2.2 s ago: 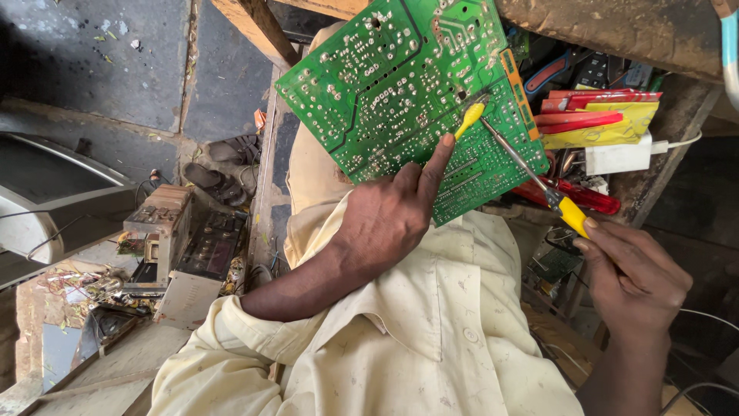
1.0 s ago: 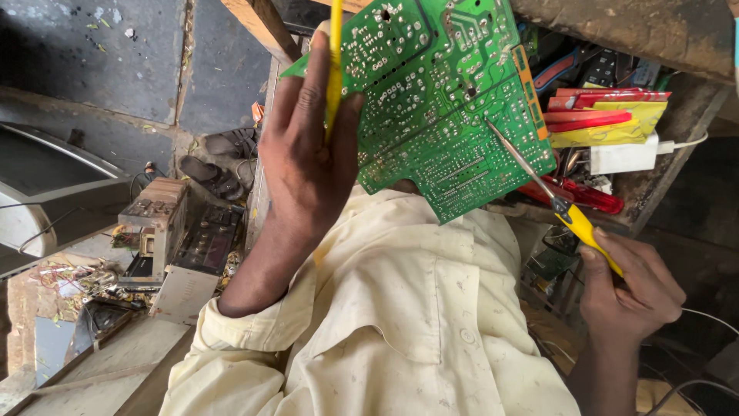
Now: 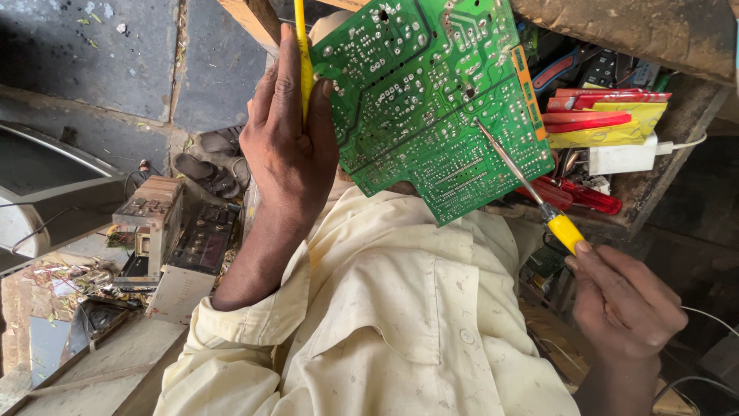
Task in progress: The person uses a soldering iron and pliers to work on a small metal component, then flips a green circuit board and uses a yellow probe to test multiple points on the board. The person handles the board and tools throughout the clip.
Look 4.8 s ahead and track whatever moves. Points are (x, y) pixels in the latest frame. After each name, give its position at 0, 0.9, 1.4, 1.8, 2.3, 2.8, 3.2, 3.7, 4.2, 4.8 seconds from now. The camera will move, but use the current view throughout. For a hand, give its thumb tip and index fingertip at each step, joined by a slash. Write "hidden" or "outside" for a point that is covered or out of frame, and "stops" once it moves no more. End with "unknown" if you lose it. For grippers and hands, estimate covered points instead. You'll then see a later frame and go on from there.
yellow toothbrush: (305, 60) (308, 62) (309, 63) (308, 61) (308, 60) (307, 61) (308, 61) (309, 62) (323, 73) (457, 129)
yellow-handled soldering iron: (548, 211) (556, 213) (551, 212) (548, 213) (559, 200) (553, 206) (550, 208) (549, 205) stops
left hand: (321, 86)/(284, 39) (323, 88)/(288, 44) (323, 89)/(288, 45) (322, 87)/(289, 44) (321, 84)/(289, 42) (321, 84)/(287, 43) (321, 86)/(287, 42) (323, 86)/(289, 43) (335, 98)/(301, 56) (423, 189)/(440, 131)
right hand: (579, 255)/(587, 244) (582, 255)/(596, 245) (581, 250)/(589, 244) (574, 254)/(586, 243) (593, 242)/(601, 229) (590, 248)/(594, 234) (578, 252)/(590, 237) (578, 247)/(586, 233) (582, 239)/(587, 230) (577, 238)/(583, 223)

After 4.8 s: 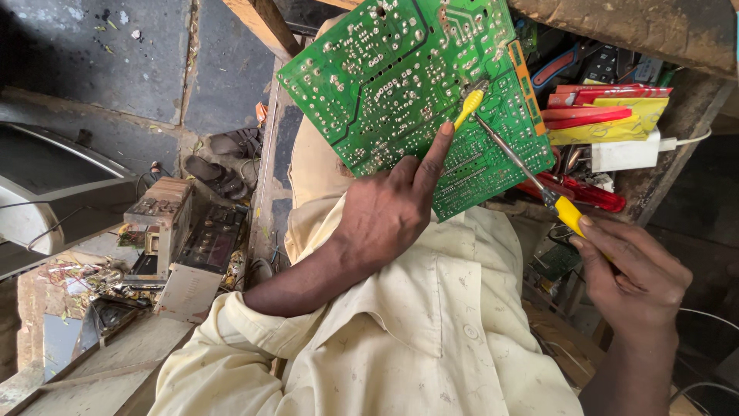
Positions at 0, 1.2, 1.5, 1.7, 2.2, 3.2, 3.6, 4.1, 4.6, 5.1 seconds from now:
yellow toothbrush: (456, 125) (410, 106) (383, 90) (385, 90) (347, 64) (342, 58) (454, 109) (454, 179) (451, 176) (316, 59)
yellow-handled soldering iron: (550, 198) (559, 207) (560, 203) (557, 200) (553, 198) (556, 192) (554, 190) (738, 230) (580, 198) (555, 197)
left hand: (423, 185)/(439, 126) (401, 160)/(400, 99) (380, 143)/(369, 79) (381, 141)/(373, 79) (356, 110)/(328, 47) (349, 91)/(330, 32) (428, 161)/(438, 106) (421, 202)/(438, 184) (440, 196)/(459, 153) (330, 95)/(298, 44)
right hand: (579, 234)/(584, 220) (585, 248)/(600, 238) (580, 242)/(598, 232) (579, 239)/(597, 229) (577, 234)/(591, 225) (586, 235)/(596, 216) (580, 230)/(594, 212) (694, 254)/(710, 247) (605, 242)/(620, 229) (580, 238)/(595, 227)

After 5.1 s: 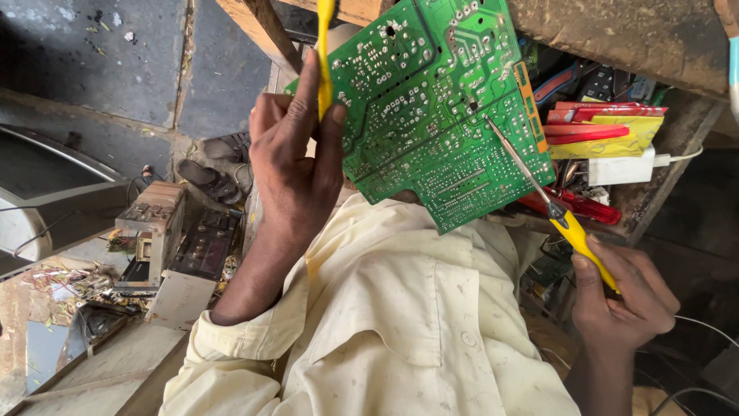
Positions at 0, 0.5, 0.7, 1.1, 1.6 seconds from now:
left hand: (337, 110)/(308, 61) (331, 102)/(298, 51) (330, 103)/(299, 47) (335, 98)/(306, 48) (349, 103)/(326, 44)
right hand: (579, 251)/(593, 241) (569, 252)/(586, 240) (563, 253)/(578, 243) (577, 255)/(589, 234) (582, 253)/(594, 231)

